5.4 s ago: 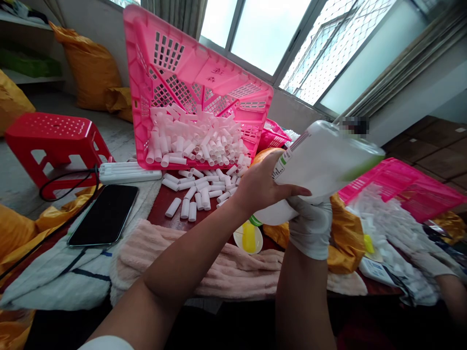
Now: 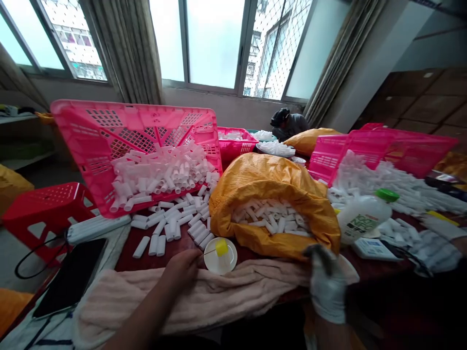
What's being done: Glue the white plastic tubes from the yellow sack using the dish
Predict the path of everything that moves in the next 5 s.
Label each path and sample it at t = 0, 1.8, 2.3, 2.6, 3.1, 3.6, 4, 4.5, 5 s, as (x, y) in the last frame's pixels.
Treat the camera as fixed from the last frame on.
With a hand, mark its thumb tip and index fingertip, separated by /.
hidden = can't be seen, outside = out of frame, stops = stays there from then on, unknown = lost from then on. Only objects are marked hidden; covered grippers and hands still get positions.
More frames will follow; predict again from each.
white plastic tube sleeve: (141, 247) (143, 244) (184, 262) (187, 259) (190, 259) (194, 259) (193, 264) stops
white plastic tube: hidden hidden hidden hidden (253, 227) (223, 251) (220, 251) (225, 241) (223, 248)
left hand: (198, 259)/(204, 257) (143, 249)/(139, 247) (182, 267)/(185, 262) (185, 263)/(188, 253) (186, 265)/(193, 259) (193, 264)/(198, 262) (189, 266)/(196, 265) stops
right hand: (316, 254)/(315, 247) (275, 258)/(275, 249) (280, 232)/(277, 223) (271, 220)/(272, 221) (255, 231)/(250, 222) (231, 252)/(224, 243) (228, 252)/(220, 246) (233, 241)/(226, 234) (232, 249)/(224, 244)

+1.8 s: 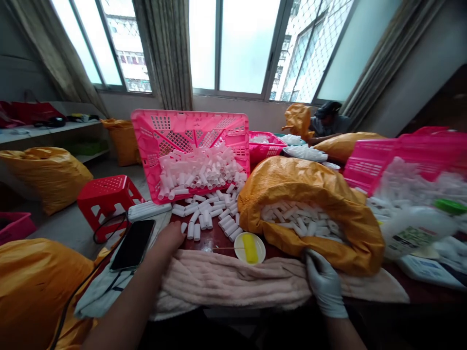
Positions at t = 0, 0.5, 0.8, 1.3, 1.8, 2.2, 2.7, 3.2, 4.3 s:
white plastic tube sleeve: (183, 227) (218, 246) (219, 245) (223, 245) (226, 246) (226, 250) (227, 250) (228, 249) (225, 244)
white plastic tube: hidden hidden hidden (284, 224) (254, 242) (251, 242) (255, 234) (254, 240) (250, 257)
left hand: (183, 231)/(180, 230) (217, 250)/(218, 247) (218, 249)/(220, 241) (219, 250)/(224, 246) (225, 251)/(228, 250) (222, 252)/(228, 252) (222, 251)/(225, 253) (223, 251)/(225, 253) (222, 248)/(226, 244)
right hand: (305, 258)/(305, 250) (314, 230)/(311, 223) (301, 221)/(302, 222) (287, 227)/(281, 219) (263, 244)/(255, 235) (258, 244)/(251, 238) (263, 235)/(256, 228) (262, 242)/(255, 237) (264, 257)/(257, 250)

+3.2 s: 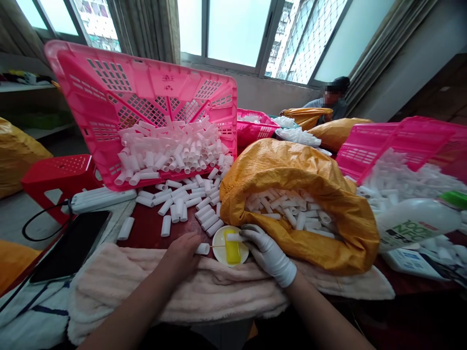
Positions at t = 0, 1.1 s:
white plastic tube: (235, 237) (227, 263)
left hand: (197, 250)/(200, 253) (195, 247)/(201, 242)
right hand: (245, 239)/(237, 233) (245, 262)/(237, 255)

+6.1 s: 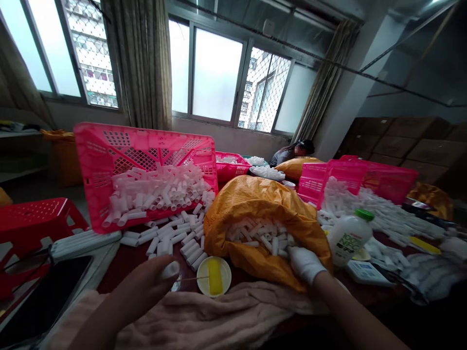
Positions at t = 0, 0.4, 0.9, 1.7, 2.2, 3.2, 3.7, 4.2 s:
white plastic tube sleeve: (169, 270) (190, 271) (194, 272) (192, 272) (193, 270) (220, 303) hidden hidden
white plastic tube: hidden (239, 259) (219, 262) (219, 271) (218, 268) (225, 298) (231, 303) (357, 297)
left hand: (171, 277)/(171, 268) (194, 277)/(192, 278) (193, 277)/(193, 279) (191, 277)/(191, 279) (190, 276)/(198, 268) (218, 308)/(216, 310) (242, 338)/(241, 326) (260, 335)/(257, 336)
right hand: (289, 250)/(287, 253) (248, 258)/(241, 249) (226, 264)/(217, 261) (229, 271)/(222, 265) (229, 265)/(227, 253) (225, 274)/(226, 292) (250, 296)/(239, 282) (356, 302)/(343, 293)

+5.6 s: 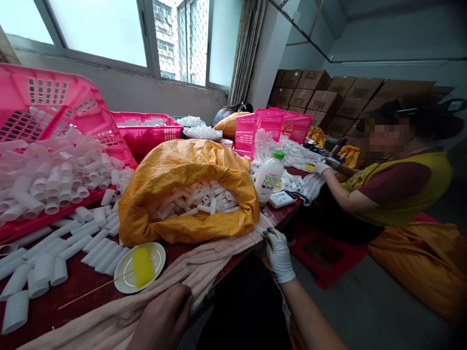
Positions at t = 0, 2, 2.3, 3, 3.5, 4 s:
white plastic tube sleeve: (15, 312) (27, 316) (87, 287) (101, 284) stops
white plastic tube: hidden hidden hidden (135, 253) (141, 263) (144, 269)
left hand: (190, 299)/(190, 308) (16, 325)/(39, 299) (74, 300)/(90, 280) (104, 286)/(104, 287) (104, 288)/(103, 290) (101, 290)/(102, 289)
right hand: (267, 238)/(263, 233) (194, 210)/(189, 209) (181, 205)/(183, 205) (150, 249)/(137, 251) (155, 257)/(142, 257) (157, 264)/(146, 265)

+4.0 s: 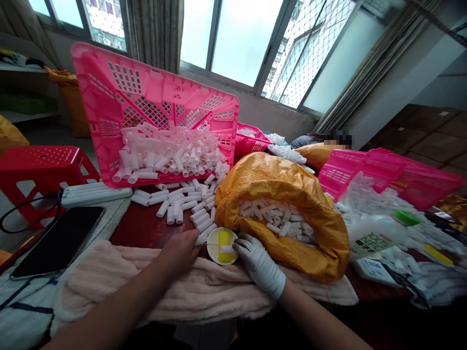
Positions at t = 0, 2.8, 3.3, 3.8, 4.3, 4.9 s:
white plastic tube: hidden hidden (230, 231) (226, 243) (225, 252) (221, 240)
right hand: (238, 252)/(230, 247) (274, 211)/(276, 209) (237, 232)/(228, 229) (238, 248)/(228, 242) (237, 253)/(231, 249) (236, 237)/(234, 230)

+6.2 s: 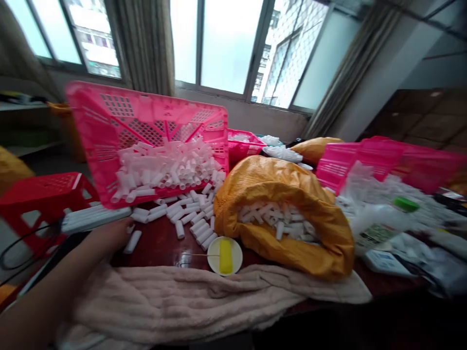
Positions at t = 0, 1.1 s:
white plastic tube sleeve: (130, 228) (207, 244)
left hand: (135, 229)/(136, 225) (208, 251)/(203, 252)

